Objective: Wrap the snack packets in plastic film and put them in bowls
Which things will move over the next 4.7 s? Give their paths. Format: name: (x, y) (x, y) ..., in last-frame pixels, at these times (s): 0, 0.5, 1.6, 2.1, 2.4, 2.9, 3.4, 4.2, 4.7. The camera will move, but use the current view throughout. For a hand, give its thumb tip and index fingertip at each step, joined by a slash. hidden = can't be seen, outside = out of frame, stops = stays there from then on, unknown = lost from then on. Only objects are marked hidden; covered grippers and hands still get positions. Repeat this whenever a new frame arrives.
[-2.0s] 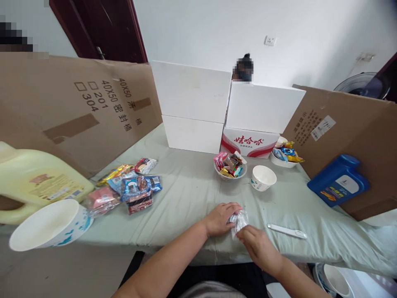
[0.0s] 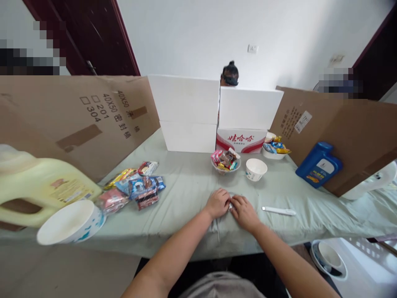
clear plastic film: (231, 204) (240, 219) hidden (255, 171) (255, 171) hidden hidden hidden hidden
clear plastic film: (143, 187) (143, 187) (143, 187) (144, 187) (166, 170) (223, 197) (220, 197) (228, 198) (230, 198)
blue and brown snack packets: (143, 187) (143, 187) (143, 187) (144, 187) (166, 170) (223, 199) (220, 200) (225, 200) (228, 197)
white utility knife: (279, 211) (279, 211) hidden hidden hidden (271, 210) (240, 187) (272, 201) (272, 201)
left hand: (229, 202)/(230, 203) (229, 204)/(230, 205) (229, 207)/(229, 204) (156, 179)/(146, 175) (166, 175)/(164, 168) (210, 200)/(218, 199) (216, 206)/(215, 198) (211, 200)/(216, 200) (214, 206)/(222, 203)
right hand: (231, 208)/(229, 200) (240, 221)/(237, 214) unknown

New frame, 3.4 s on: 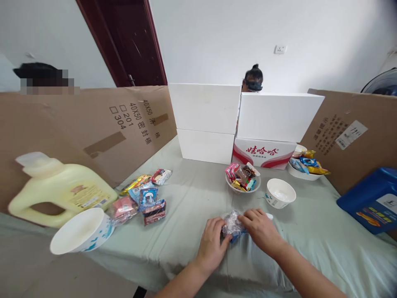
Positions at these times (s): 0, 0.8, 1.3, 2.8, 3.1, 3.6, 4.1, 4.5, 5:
clear plastic film: (233, 224) (243, 228) (246, 233) (249, 245) (241, 246) (240, 247) (245, 245) (231, 244) (235, 252)
blue and brown snack packets: (233, 228) (239, 231) (244, 231) (251, 233) (238, 212) (257, 178) (251, 179) stops
white utility knife: (259, 216) (304, 241) stops
left hand: (227, 236)/(227, 226) (222, 229)/(228, 230) (225, 240)/(234, 239) (250, 249)/(251, 220) (233, 217)/(235, 204) (254, 180)/(254, 170) (238, 241)/(242, 227) (211, 287)/(219, 261) (203, 249)/(207, 253)
right hand: (245, 223)/(240, 222) (263, 231)/(261, 234) (259, 258)/(253, 253) (266, 228)/(258, 218) (264, 232)/(258, 224) (265, 232)/(259, 224) (262, 245)/(261, 231) (262, 286)/(252, 261) (273, 288)/(270, 286)

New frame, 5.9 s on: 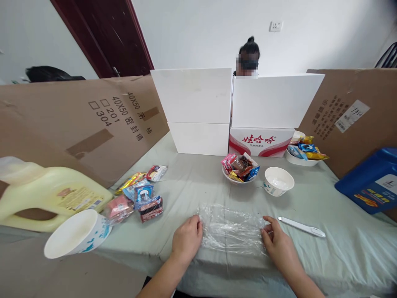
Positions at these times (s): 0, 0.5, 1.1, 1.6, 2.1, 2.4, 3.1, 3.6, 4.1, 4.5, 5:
clear plastic film: (232, 231) (233, 232) (235, 230) (238, 231) (234, 231) (234, 232) (237, 229) (236, 227) (237, 229) (256, 253) (259, 254)
left hand: (198, 223)/(199, 224) (199, 221)/(201, 225) (199, 225)/(207, 216) (244, 254)/(248, 227) (222, 246)/(223, 214) (199, 258)/(205, 236) (203, 216)/(205, 217) (206, 212)/(207, 208) (221, 237)/(220, 216) (256, 256)/(256, 239) (252, 264)/(260, 265)
right hand: (263, 229)/(263, 219) (267, 226)/(265, 219) (268, 222)/(266, 217) (274, 216)/(272, 212) (249, 248)/(249, 219) (268, 273)/(258, 250) (270, 229)/(268, 229) (263, 225)/(267, 221) (251, 262)/(256, 226) (299, 286)/(286, 272) (284, 275)/(274, 275)

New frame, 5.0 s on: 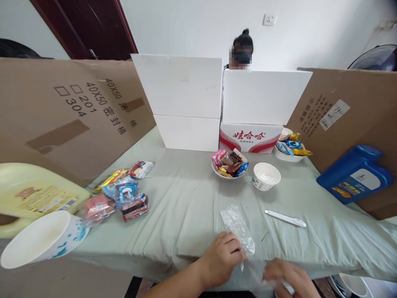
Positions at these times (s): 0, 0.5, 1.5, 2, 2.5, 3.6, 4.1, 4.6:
clear plastic film: (246, 247) (237, 234) (240, 239) (237, 243) (229, 228) (256, 196) hidden hidden
clear plastic film: (135, 208) (135, 208) (135, 208) (135, 208) (135, 208) (135, 208) (135, 208) (150, 204)
blue and brown snack packets: (135, 208) (135, 208) (135, 208) (135, 208) (135, 208) (135, 208) (135, 208) (150, 204)
left hand: (238, 257)/(246, 256) (225, 240)/(235, 239) (229, 233)/(240, 224) (227, 233)/(235, 238) (221, 226)/(229, 217) (208, 246)/(218, 238) (209, 248)/(213, 242) (149, 206)/(156, 197)
right hand: (268, 264)/(259, 265) (238, 215)/(236, 218) (250, 255)/(243, 241) (241, 265)/(232, 264) (234, 223)/(232, 217) (260, 198)/(250, 191) unknown

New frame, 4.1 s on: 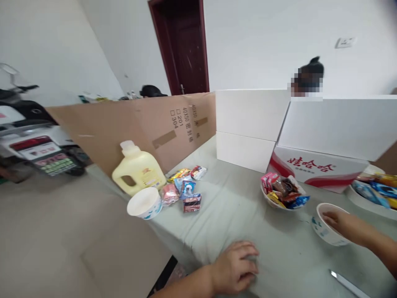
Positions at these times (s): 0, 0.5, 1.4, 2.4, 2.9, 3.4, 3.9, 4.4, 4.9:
clear plastic film: (192, 203) (204, 203) (278, 260) (282, 259) (284, 251) (288, 286) (283, 268) (271, 264) (287, 284)
blue and brown snack packets: (192, 203) (204, 203) (278, 266) (286, 263) (286, 259) (288, 264) (288, 288) (286, 180) (290, 190)
white utility knife: (354, 287) (354, 287) (296, 269) outside stops
left hand: (252, 276)/(257, 271) (203, 206)/(210, 199) (265, 264)/(272, 249) (239, 226)/(237, 226) (271, 251)/(277, 240) (270, 278)/(276, 285) (279, 294)/(291, 280) (280, 184)/(289, 174) (296, 278)/(299, 275)

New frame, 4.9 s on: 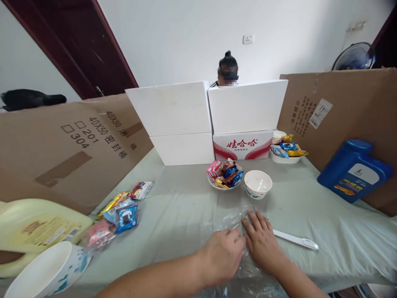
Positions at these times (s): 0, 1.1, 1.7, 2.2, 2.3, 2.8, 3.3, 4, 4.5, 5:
clear plastic film: (239, 252) (220, 263) (220, 238) (214, 237) (212, 238) (211, 242) (216, 242) (210, 244) (215, 248) (216, 242)
left hand: (241, 245)/(243, 240) (179, 271)/(185, 275) (185, 230)/(183, 217) (182, 233)/(180, 223) (179, 232)/(177, 224) (179, 238)/(176, 245) (200, 237)/(205, 236) (191, 251)/(190, 223) (170, 275)/(177, 277) (178, 238)/(182, 231)
right hand: (248, 234)/(241, 221) (264, 284)/(254, 276) (253, 232)/(252, 218) (243, 234)/(239, 230) (245, 228)/(243, 225) (240, 221)/(241, 216) (240, 220)/(241, 215) (232, 256)/(230, 225) (256, 276)/(250, 275) (249, 231)/(249, 233)

